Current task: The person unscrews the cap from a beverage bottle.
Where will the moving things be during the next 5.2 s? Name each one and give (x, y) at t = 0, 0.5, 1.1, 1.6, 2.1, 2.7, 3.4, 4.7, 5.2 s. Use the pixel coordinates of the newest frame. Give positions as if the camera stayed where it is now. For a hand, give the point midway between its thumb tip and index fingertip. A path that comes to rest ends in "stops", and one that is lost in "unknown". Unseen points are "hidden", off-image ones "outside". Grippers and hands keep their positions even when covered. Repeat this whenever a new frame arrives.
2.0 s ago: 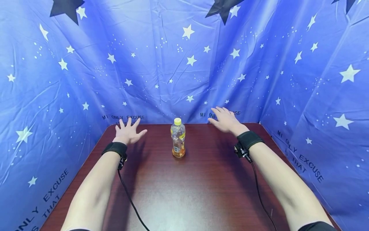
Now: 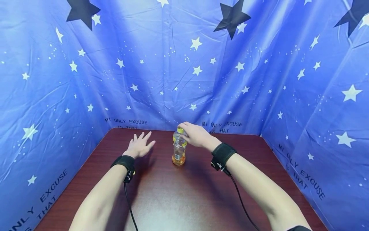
clear plastic beverage bottle: (179, 148) (178, 148) (178, 145) (175, 140) (174, 139) (175, 139) (176, 141) stops
yellow bottle cap: (180, 130) (179, 128) (182, 127) (185, 125) (189, 124) (192, 126) (194, 129) (194, 133) (196, 134)
right hand: (183, 132) (182, 131) (183, 129) (186, 125) (191, 124) (194, 125) (197, 126) (200, 132) (200, 135)

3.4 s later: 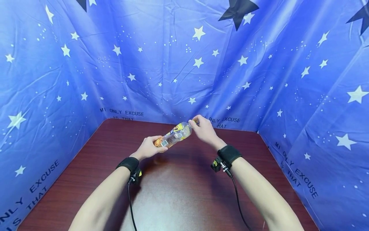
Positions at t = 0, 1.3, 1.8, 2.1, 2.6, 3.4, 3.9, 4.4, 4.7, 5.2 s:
yellow bottle cap: (193, 124) (193, 128) (195, 130) (195, 129) (195, 130) (195, 132) stops
right hand: (196, 122) (199, 128) (199, 130) (198, 130) (198, 130) (201, 131) (202, 132) (200, 134) stops

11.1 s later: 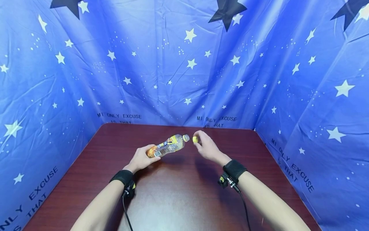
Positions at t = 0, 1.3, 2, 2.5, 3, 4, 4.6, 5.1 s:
yellow bottle cap: (195, 139) (209, 177) (210, 177) (210, 178) (210, 178) (210, 178) (210, 178) hidden
left hand: (163, 153) (163, 153) (165, 153) (164, 152) (164, 153) (167, 153) (169, 154) (173, 154)
right hand: (199, 141) (214, 179) (214, 181) (212, 160) (203, 151) (190, 141) (187, 141) (184, 136)

